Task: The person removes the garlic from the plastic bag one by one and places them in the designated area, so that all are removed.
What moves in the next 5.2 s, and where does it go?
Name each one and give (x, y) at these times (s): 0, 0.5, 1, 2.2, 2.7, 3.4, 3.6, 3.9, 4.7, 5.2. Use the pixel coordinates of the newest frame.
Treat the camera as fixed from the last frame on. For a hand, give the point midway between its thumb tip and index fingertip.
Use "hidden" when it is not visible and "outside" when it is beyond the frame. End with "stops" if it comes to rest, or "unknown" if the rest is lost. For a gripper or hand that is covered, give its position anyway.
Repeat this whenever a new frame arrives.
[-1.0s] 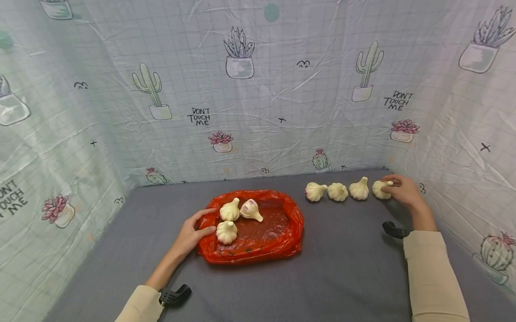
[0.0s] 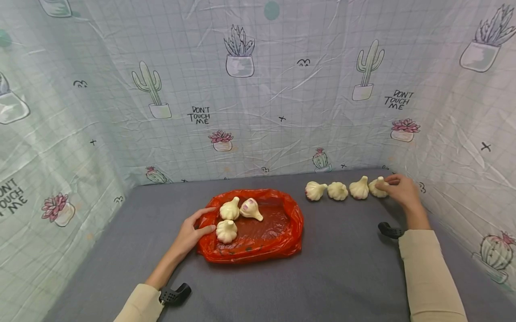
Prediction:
right hand: (382, 182) (384, 182) (384, 183) (384, 183) (382, 183) (380, 183) (380, 180) (380, 175) (361, 160) (337, 162)

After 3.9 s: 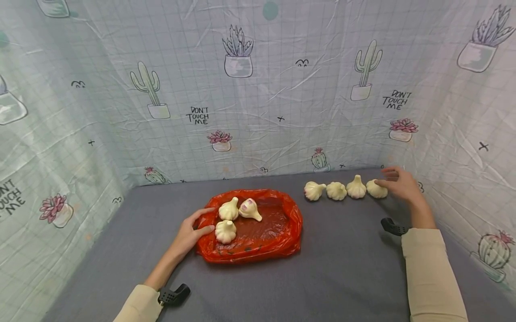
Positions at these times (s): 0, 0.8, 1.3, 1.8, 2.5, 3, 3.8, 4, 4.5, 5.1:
right hand: (379, 175) (359, 160) (336, 162) (321, 167) (297, 178) (282, 186) (247, 197) (241, 202) (231, 215) (224, 225)

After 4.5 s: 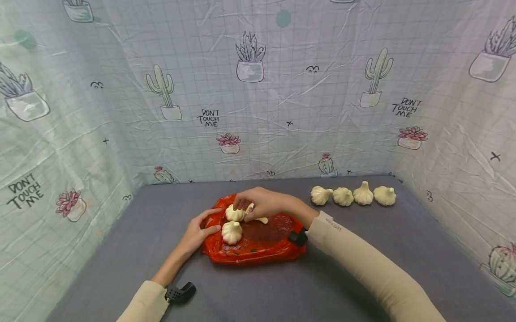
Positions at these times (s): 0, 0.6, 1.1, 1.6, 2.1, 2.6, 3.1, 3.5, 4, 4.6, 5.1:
white garlic bulb with purple streaks: (231, 233) (231, 233) (232, 233) (233, 232) (233, 223) (239, 214) (253, 213) (261, 212) (273, 212) (285, 212) (291, 210)
right hand: (238, 216) (231, 226) (232, 227) (232, 223) (235, 214) (243, 206) (256, 204) (268, 203) (279, 203) (291, 204) (298, 203)

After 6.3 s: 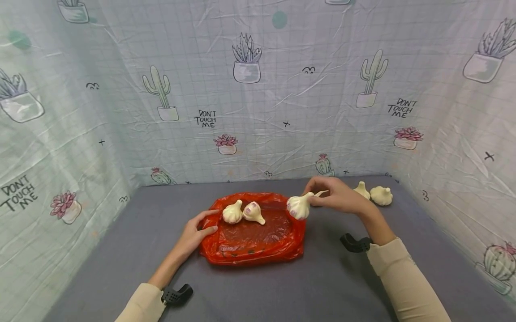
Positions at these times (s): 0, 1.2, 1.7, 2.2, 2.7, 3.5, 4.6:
white garlic bulb with purple streaks: (298, 207) (310, 204) (317, 204) (321, 205) (323, 208) (323, 212) (323, 215)
right hand: (305, 200) (317, 196) (323, 196) (327, 198) (328, 201) (328, 204) (327, 208)

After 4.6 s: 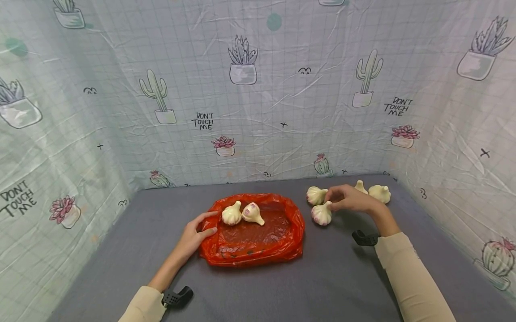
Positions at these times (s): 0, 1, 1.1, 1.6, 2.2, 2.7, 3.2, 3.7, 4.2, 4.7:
right hand: (326, 207) (324, 208) (325, 208) (326, 209) (325, 203) (323, 200) (319, 198) (315, 195) (307, 199) (292, 200)

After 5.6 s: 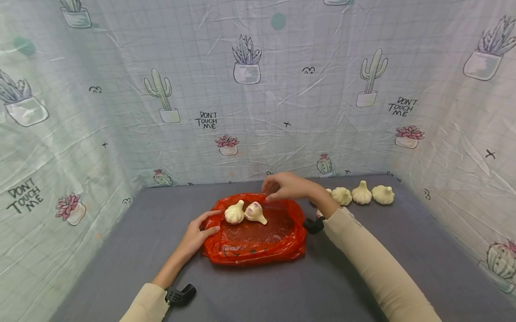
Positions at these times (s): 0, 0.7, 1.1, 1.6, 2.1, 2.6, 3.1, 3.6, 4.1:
cream garlic bulb: (235, 213) (235, 213) (235, 214) (234, 218) (231, 219) (233, 221) (235, 216) (242, 210) (255, 209)
right hand: (263, 197) (242, 203) (236, 207) (232, 214) (231, 216) (234, 211) (237, 206) (246, 200) (260, 199)

